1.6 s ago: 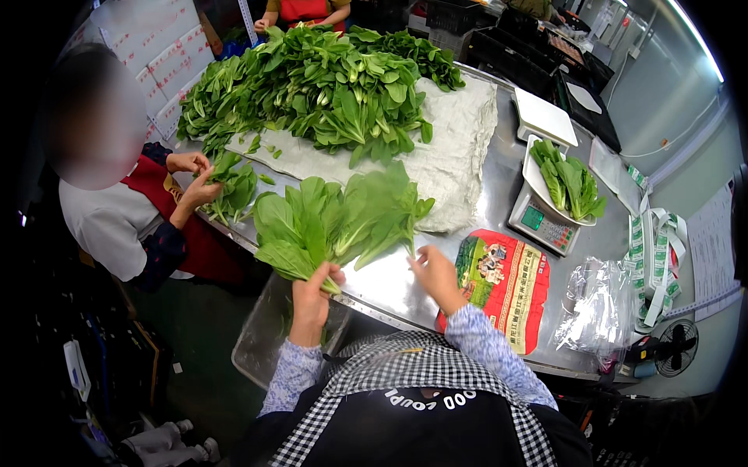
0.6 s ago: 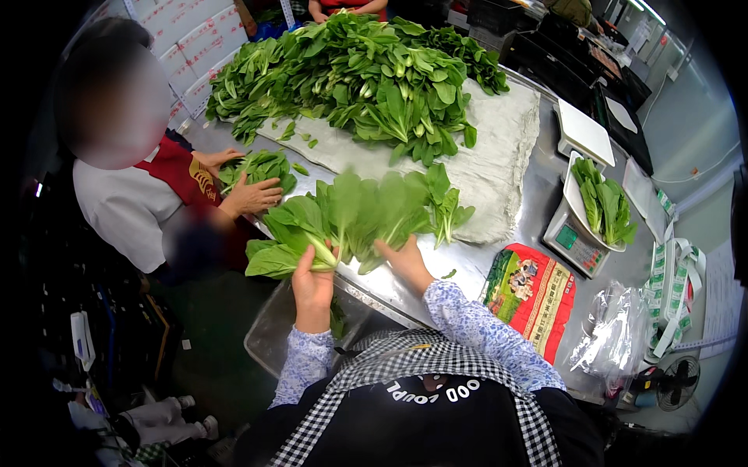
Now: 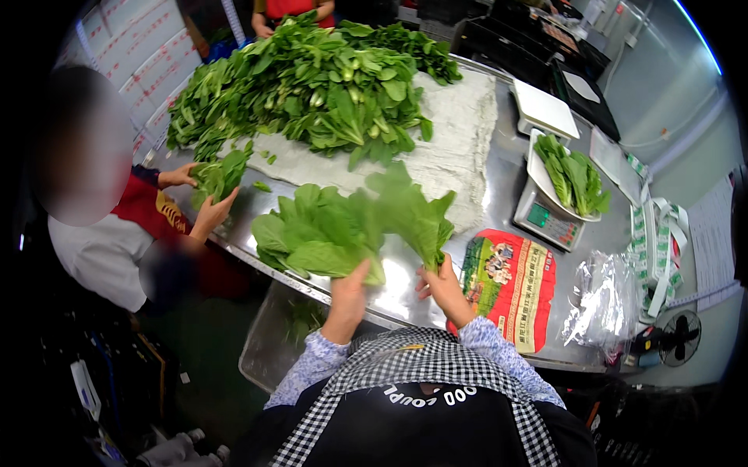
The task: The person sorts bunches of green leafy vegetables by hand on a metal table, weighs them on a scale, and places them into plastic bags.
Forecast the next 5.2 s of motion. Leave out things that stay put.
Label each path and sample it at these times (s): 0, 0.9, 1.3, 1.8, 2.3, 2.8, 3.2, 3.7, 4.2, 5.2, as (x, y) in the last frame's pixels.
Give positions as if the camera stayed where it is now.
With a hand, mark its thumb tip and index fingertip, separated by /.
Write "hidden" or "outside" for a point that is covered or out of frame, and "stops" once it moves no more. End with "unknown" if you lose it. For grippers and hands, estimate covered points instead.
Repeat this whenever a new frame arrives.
bunch of leafy greens: (325, 239) (586, 156) (579, 173) (570, 167) stops
small bunch of leafy greens: hidden hidden hidden hidden hidden hidden (370, 223) (386, 220) (435, 205) (472, 249)
left hand: (367, 263)/(366, 248) (595, 183)/(591, 177) (574, 177)/(561, 173) (551, 164)/(538, 149) (553, 164)/(534, 141) (392, 263)/(391, 252) (296, 290)/(291, 282) (360, 277)/(351, 265) (376, 299)/(375, 292) (361, 239)/(356, 237)
right hand: (422, 270)/(430, 254) (600, 194)/(607, 192) (582, 198)/(593, 195) (569, 185)/(583, 174) (599, 216)/(605, 212) (436, 294)/(429, 288) (368, 258)/(374, 267) (389, 250)/(389, 254) (425, 240)/(424, 251) (467, 274)/(459, 274)

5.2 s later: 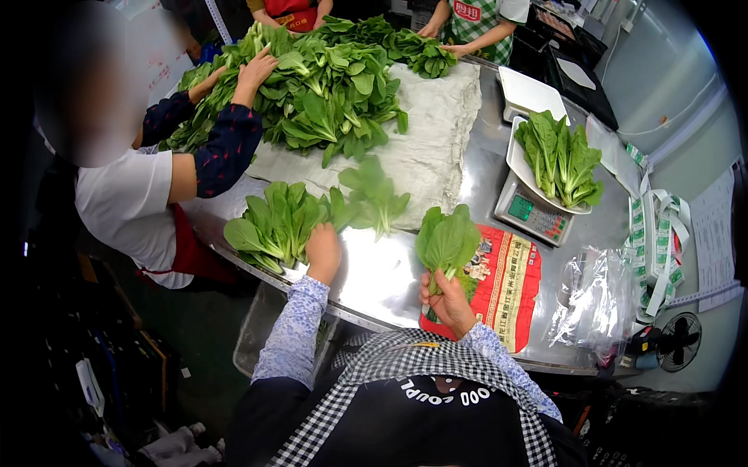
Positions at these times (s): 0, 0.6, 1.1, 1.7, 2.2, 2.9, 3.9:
small bunch of leafy greens: (446, 245) (572, 177) (561, 155) (561, 155) (570, 172) (570, 172) hidden
red printed wrapping sheet: (497, 286) (497, 286) (497, 286) (497, 286) (497, 286) (500, 286) (514, 277)
left hand: (336, 235)/(331, 233) (541, 211)/(542, 192) (560, 169)/(552, 150) (551, 154)/(541, 138) (465, 199)/(461, 183) (460, 215)/(461, 213) (573, 163)/(568, 166)
right hand: (439, 272)/(430, 271) (553, 212)/(558, 202) (575, 174)/(579, 175) (580, 172)/(585, 197) (552, 253)/(551, 260) (549, 283)/(542, 286) (581, 175)/(573, 178)

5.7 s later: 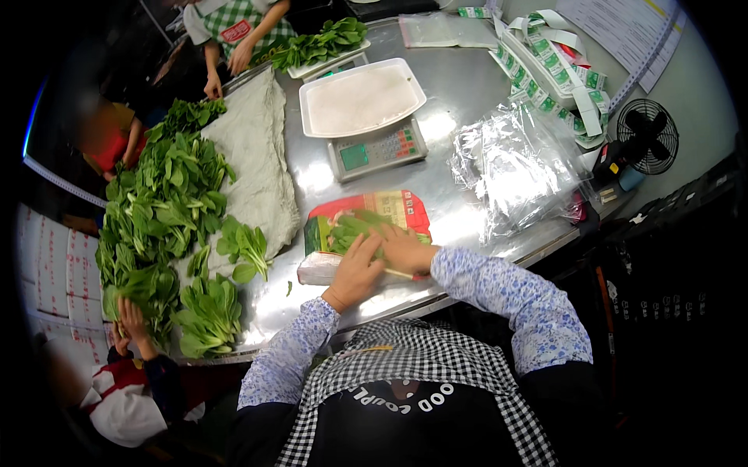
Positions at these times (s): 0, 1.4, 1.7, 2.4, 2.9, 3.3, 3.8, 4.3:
bunch of leafy greens: (356, 231) hidden (419, 248) hidden hidden hidden hidden hidden
red printed wrapping sheet: (362, 237) (372, 251) (379, 252) (292, 224) (270, 238) (256, 251) (316, 274) (306, 280)
clear plastic bag: hidden (522, 160) (522, 160) (445, 195) (401, 188) (378, 218) (391, 230) (378, 235)
left hand: (380, 270)/(378, 262) (384, 290)/(385, 256) (384, 281)/(389, 250) (283, 227)/(280, 207) (253, 242)/(268, 225) (239, 254)/(267, 243) (302, 255)/(327, 255) (294, 264)/(314, 262)
right hand: (383, 261)/(373, 228) (391, 275)/(391, 252) (469, 220)/(486, 208) (382, 221)/(388, 215) (481, 116)/(484, 115) (469, 147)/(467, 139) (347, 273)/(363, 261) (355, 262)/(360, 258)

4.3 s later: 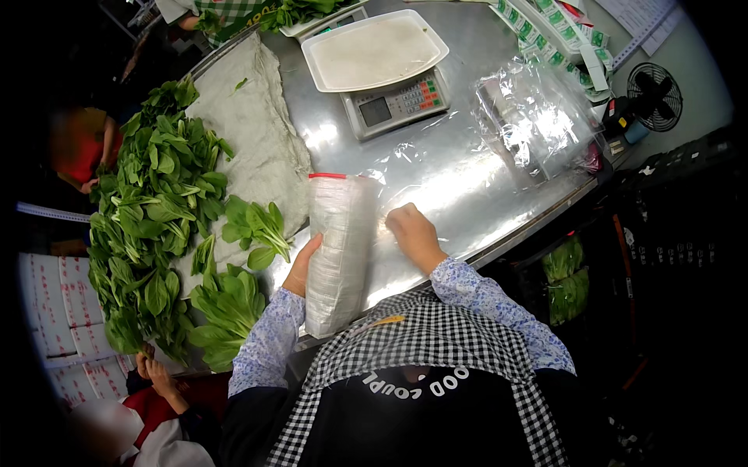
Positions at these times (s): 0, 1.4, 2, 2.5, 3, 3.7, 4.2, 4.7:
red printed wrapping sheet: (339, 252) (364, 233) (381, 219) (392, 173) (410, 168) (460, 180) (464, 193) (358, 2)
clear plastic bag: (421, 193) (369, 183) (383, 182) (414, 181) (435, 243) (490, 218) (462, 208) (443, 210)
left hand: (322, 236)/(343, 231) (348, 209)/(370, 208) (357, 191)/(379, 185) (383, 161)/(367, 154) (434, 182)/(427, 155) (486, 183)/(474, 172) (503, 140)/(512, 143) unknown
right hand: (389, 225)/(393, 220) (392, 225)/(394, 194) (398, 251)/(387, 245) (364, 307)/(360, 299) (384, 332)/(379, 316) (471, 208)/(489, 168) (469, 209)/(496, 154) (466, 183)/(466, 158)

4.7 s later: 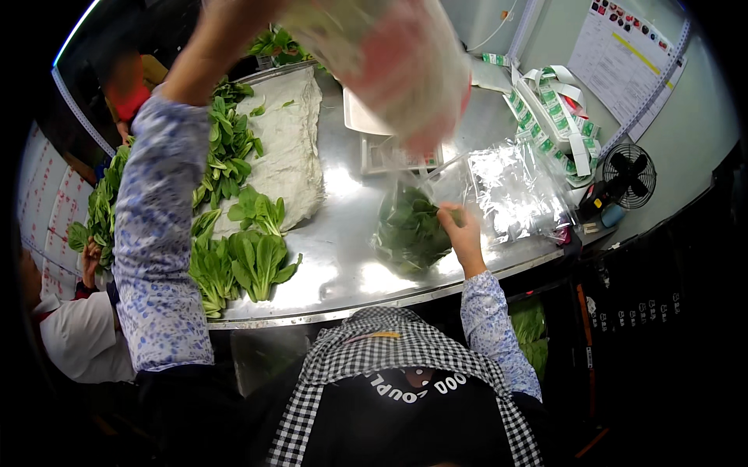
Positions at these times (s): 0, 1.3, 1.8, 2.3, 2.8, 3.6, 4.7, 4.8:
bunch of leafy greens: (413, 228) (405, 245) (405, 216) (404, 218) (403, 217) (404, 216) (400, 215) (399, 212)
red printed wrapping sheet: (392, 64) (410, 242) stops
clear plastic bag: (414, 222) (404, 250) (403, 231) (400, 235) (400, 235) (402, 233) (400, 213) (400, 210)
left hand: outside (342, 240)/(352, 249) (373, 241)/(370, 248) (349, 288)/(350, 293) (355, 289)/(360, 294) (357, 267)/(382, 257) (372, 208)/(362, 204) (375, 203)/(370, 187)
right hand: (438, 215)/(443, 200) (433, 296)/(416, 277) (444, 271)/(442, 244) (353, 303)/(356, 297) (374, 330)/(379, 327) (441, 282)/(426, 263) (435, 214)/(433, 227) (433, 214)/(432, 228)

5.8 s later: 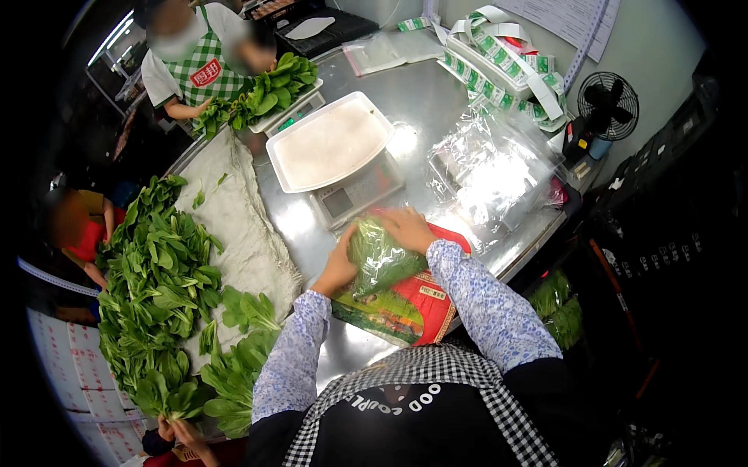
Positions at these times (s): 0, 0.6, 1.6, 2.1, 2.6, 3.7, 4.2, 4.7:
bunch of leafy greens: (383, 251) (384, 227) (580, 366) (579, 356) (577, 350) hidden hidden hidden
clear plastic bag: (383, 251) (384, 227) (581, 367) (581, 357) (577, 350) hidden hidden hidden
bunch of leafy greens: (271, 356) (271, 356) (271, 356) (271, 356) (271, 356) (267, 353) (250, 348) (261, 334)
left hand: (356, 264)/(357, 226) (363, 254)/(369, 225) (484, 284)/(486, 278) (372, 274)/(371, 266) (349, 344)/(349, 337) (271, 400)/(254, 397) (278, 385)/(260, 371) (276, 386)/(260, 381)
right hand: (385, 224)/(384, 215) (400, 185)/(400, 173) (593, 377)/(588, 374) (577, 353)/(593, 352) (560, 334)/(570, 319) (292, 380)/(295, 356) (273, 377)/(273, 361) (279, 358)/(289, 355)

